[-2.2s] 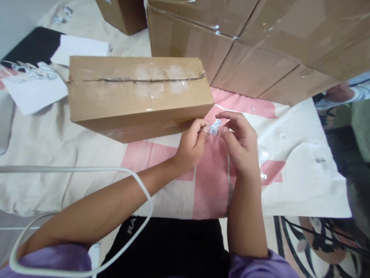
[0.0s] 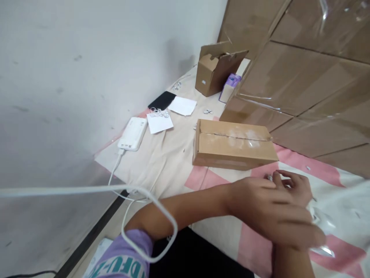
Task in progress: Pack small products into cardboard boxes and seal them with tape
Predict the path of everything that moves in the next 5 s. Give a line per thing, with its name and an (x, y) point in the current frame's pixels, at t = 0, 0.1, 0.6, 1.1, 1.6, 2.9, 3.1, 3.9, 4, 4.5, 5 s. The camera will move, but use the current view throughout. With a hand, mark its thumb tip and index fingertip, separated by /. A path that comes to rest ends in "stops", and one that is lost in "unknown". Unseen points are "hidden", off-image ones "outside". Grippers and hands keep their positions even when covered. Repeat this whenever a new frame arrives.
crumpled white label paper: hidden hidden hidden (165, 111) (168, 107) (266, 191) (266, 191) (261, 181) (262, 179) (260, 179) (258, 182)
left hand: (287, 210)/(271, 207) (236, 163)/(228, 167) (169, 116)/(169, 116) (165, 112)/(167, 109) (172, 107)/(172, 104) (264, 193)/(271, 185) (260, 187)/(267, 188) (256, 182)/(265, 184) (257, 181)/(264, 183) (252, 178)/(260, 181) (253, 177)/(256, 181)

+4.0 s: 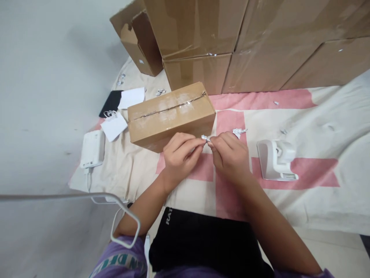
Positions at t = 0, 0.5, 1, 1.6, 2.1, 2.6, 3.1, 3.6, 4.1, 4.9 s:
crumpled white label paper: (206, 139) (206, 140) (204, 144) (207, 147) (206, 150) (208, 146) (208, 145) (208, 149) (211, 149) (211, 151)
left hand: (201, 143)/(205, 143) (198, 142)/(203, 142) (198, 141)/(202, 143) (199, 143)/(203, 144) (201, 143)/(205, 145) (202, 144)/(206, 141) (204, 145)/(206, 144) (202, 143)/(205, 147) (206, 146)/(208, 144) (204, 149)/(207, 150)
right hand: (210, 142)/(208, 149) (208, 143)/(210, 154) (208, 143)/(213, 158) (209, 140)/(217, 158) (211, 140)/(219, 156) (212, 142)/(215, 153) (211, 144)/(214, 155) (210, 139)/(218, 155) (213, 140)/(221, 156) (211, 142)/(225, 157)

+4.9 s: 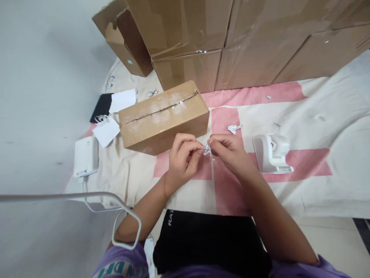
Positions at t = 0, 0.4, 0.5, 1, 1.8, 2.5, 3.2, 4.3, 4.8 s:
crumpled white label paper: (207, 150) (206, 151) (206, 151) (207, 151) (206, 154) (206, 154) (231, 129) hidden hidden
small white sticker: hidden hidden hidden hidden hidden hidden hidden (193, 139) (203, 142)
left hand: (200, 148)/(203, 149) (200, 149)/(201, 149) (200, 150)/(200, 149) (201, 153)/(202, 153) (200, 155)/(201, 157) (199, 157)/(201, 159) unknown
right hand: (206, 141)/(222, 154) (207, 144)/(216, 157) (207, 144)/(215, 158) (208, 144)/(219, 158) (208, 145)/(221, 158) (207, 146)/(220, 160) (237, 122)/(243, 138) (215, 136)/(214, 132) (207, 142)/(207, 145)

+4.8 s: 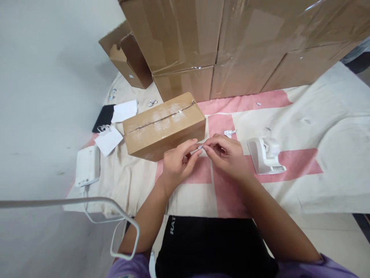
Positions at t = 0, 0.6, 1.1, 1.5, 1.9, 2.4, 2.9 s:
taped brown cardboard box: (164, 126) (162, 129) (161, 132) (162, 140) (163, 141) (168, 138) outside
small white sticker: (201, 146) (206, 144) (200, 148) (193, 163) (192, 164) hidden hidden
right hand: (205, 146)/(205, 149) (209, 146)/(211, 148) (200, 151)/(203, 152) (189, 164)/(200, 148) (193, 158)/(196, 147) (187, 175)/(200, 132) outside

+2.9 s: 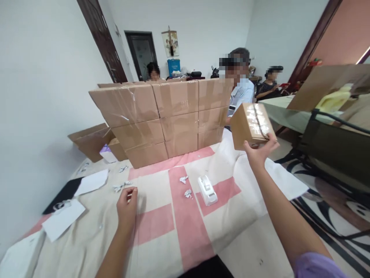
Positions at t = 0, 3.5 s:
taped brown cardboard box: (251, 126) (190, 140)
open cardboard box with flaps: (91, 142) (157, 214)
purple tissue pack: (108, 154) (53, 150)
left hand: (136, 190)/(135, 191) (47, 162)/(47, 155)
right hand: (243, 145)/(264, 135) (173, 187)/(170, 188)

